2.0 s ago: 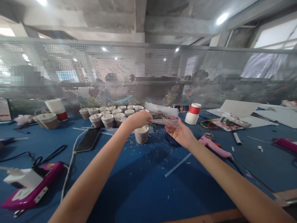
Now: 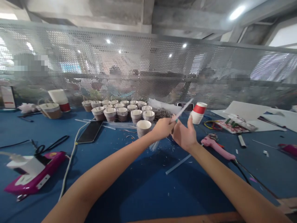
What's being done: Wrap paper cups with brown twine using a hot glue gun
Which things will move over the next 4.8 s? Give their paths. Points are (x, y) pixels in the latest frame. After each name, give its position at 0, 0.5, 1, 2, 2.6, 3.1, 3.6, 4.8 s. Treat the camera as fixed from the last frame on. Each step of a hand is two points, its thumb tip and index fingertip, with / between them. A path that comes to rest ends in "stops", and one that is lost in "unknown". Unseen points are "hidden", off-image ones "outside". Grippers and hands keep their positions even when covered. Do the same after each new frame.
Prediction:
translucent white mesh ribbon: (173, 121) (164, 113) (165, 117) (179, 111) (183, 112) (167, 122) (168, 121) (161, 136)
left hand: (173, 123)/(172, 129) (169, 115)/(168, 119) (171, 116)/(170, 118) (130, 110)/(126, 109) (168, 136)/(168, 127) (149, 133)/(154, 128) (155, 129)/(155, 127) (146, 137)/(151, 123)
right hand: (190, 114)/(173, 114) (172, 123)/(164, 126) (161, 135)/(159, 137) (171, 123)/(173, 124) (170, 124)/(173, 124) (175, 119)/(173, 120) (176, 120)/(174, 121) (178, 125)/(186, 117)

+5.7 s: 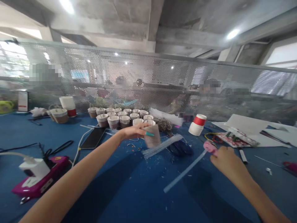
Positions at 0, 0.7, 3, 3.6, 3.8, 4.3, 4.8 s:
twine-wrapped paper cup: (152, 136) (142, 142) (144, 148) stops
pink hot glue gun: hidden (176, 143) (171, 146) (169, 149) stops
left hand: (148, 136)/(156, 128) (144, 141)/(146, 136) (144, 146)/(150, 141) (139, 141)/(150, 143) (139, 139)/(150, 142) stops

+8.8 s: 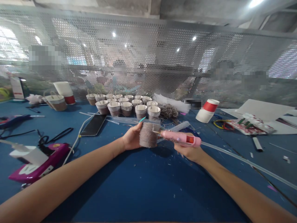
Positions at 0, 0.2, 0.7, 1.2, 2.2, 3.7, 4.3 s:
twine-wrapped paper cup: (148, 135) (149, 135) (150, 137) (150, 137) (149, 137) (153, 141) (153, 142)
left hand: (144, 121)/(159, 128) (144, 122)/(159, 128) (144, 122)/(158, 130) (145, 122)/(159, 130) (144, 122)/(159, 130) (147, 123)/(164, 134) (148, 123)/(163, 134)
right hand: (174, 144)/(165, 141) (175, 143)/(164, 138) (175, 142)/(167, 137) (172, 140)/(166, 138) (175, 144)/(166, 142) (175, 146)/(167, 148) (173, 142)/(167, 144)

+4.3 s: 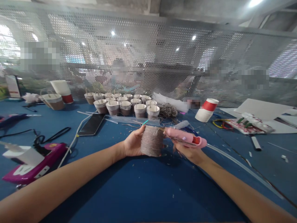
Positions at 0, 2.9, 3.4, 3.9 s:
pink hot glue gun: (186, 138) hidden (182, 151) (186, 140)

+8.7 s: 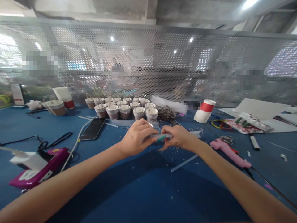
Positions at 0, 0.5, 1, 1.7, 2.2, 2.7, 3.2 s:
translucent white mesh ribbon: (176, 135) (175, 135) (172, 135) (160, 112) (163, 131) (174, 134) (171, 137)
left hand: (158, 139)/(159, 134) (158, 138)/(157, 137) (156, 134)/(157, 136) (136, 109)/(136, 116) (149, 126)/(147, 135) (135, 125)/(144, 128) (148, 148)/(143, 130)
right hand: (160, 148)/(163, 138) (159, 149)/(162, 139) (159, 146)/(165, 138) (200, 110)/(204, 98) (156, 134)/(157, 126) (157, 146)/(160, 134) (157, 135)/(161, 137)

